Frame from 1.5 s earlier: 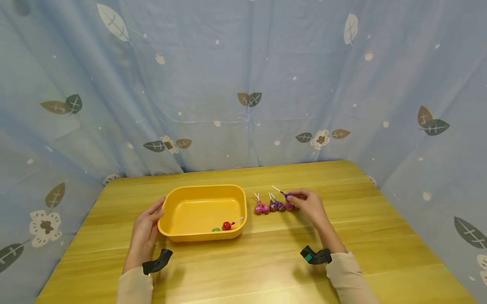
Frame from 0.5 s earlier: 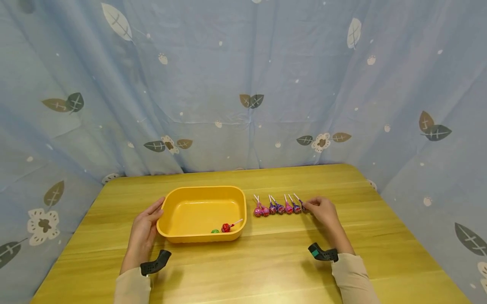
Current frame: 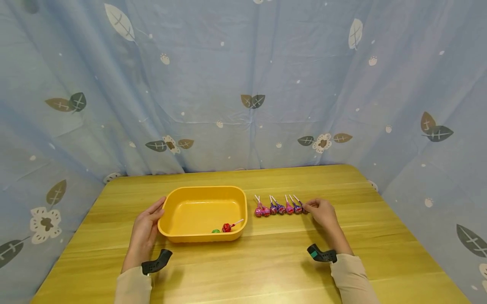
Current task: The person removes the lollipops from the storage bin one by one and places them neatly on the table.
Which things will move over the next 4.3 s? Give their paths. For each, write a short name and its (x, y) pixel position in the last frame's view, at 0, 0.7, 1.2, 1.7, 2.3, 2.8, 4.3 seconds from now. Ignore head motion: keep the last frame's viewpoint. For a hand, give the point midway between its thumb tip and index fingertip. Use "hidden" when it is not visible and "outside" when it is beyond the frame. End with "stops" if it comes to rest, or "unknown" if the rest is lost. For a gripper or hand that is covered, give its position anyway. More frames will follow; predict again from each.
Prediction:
green lollipop: (216, 231) (216, 231) (216, 231) (216, 231) (216, 231) (216, 231) (213, 219)
right hand: (303, 206) (304, 205) (299, 201) (264, 198) (216, 208) (211, 226) (209, 220)

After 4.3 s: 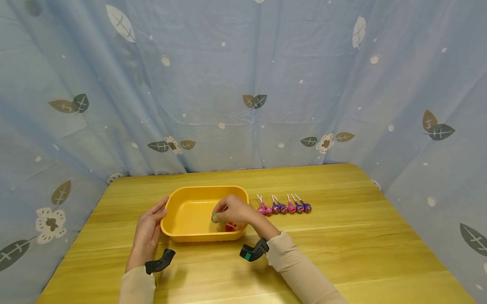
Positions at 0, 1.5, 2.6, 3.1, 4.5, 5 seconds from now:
green lollipop: (215, 219) (271, 193) (308, 191) (314, 198) (314, 206) (315, 206)
right hand: (211, 220) (269, 190) (308, 187) (314, 195) (312, 204) (315, 203)

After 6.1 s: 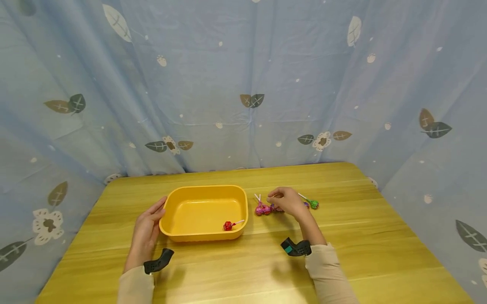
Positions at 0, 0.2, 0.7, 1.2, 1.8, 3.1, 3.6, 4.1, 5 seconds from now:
red lollipop: (228, 225) (228, 225) (228, 225) (228, 225) (228, 228) (227, 208) (237, 201) (253, 200) (279, 206)
right hand: (266, 198) (254, 200) (226, 199) (215, 216) (217, 227) (220, 205) (233, 196) (251, 195) (279, 201)

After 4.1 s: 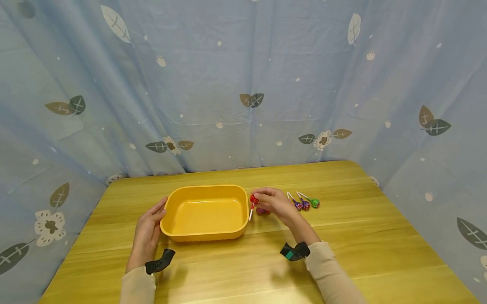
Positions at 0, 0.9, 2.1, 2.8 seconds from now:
red lollipop: (254, 199) (280, 205) (327, 203) (322, 202)
right hand: (252, 194) (280, 200) (330, 198) (323, 197)

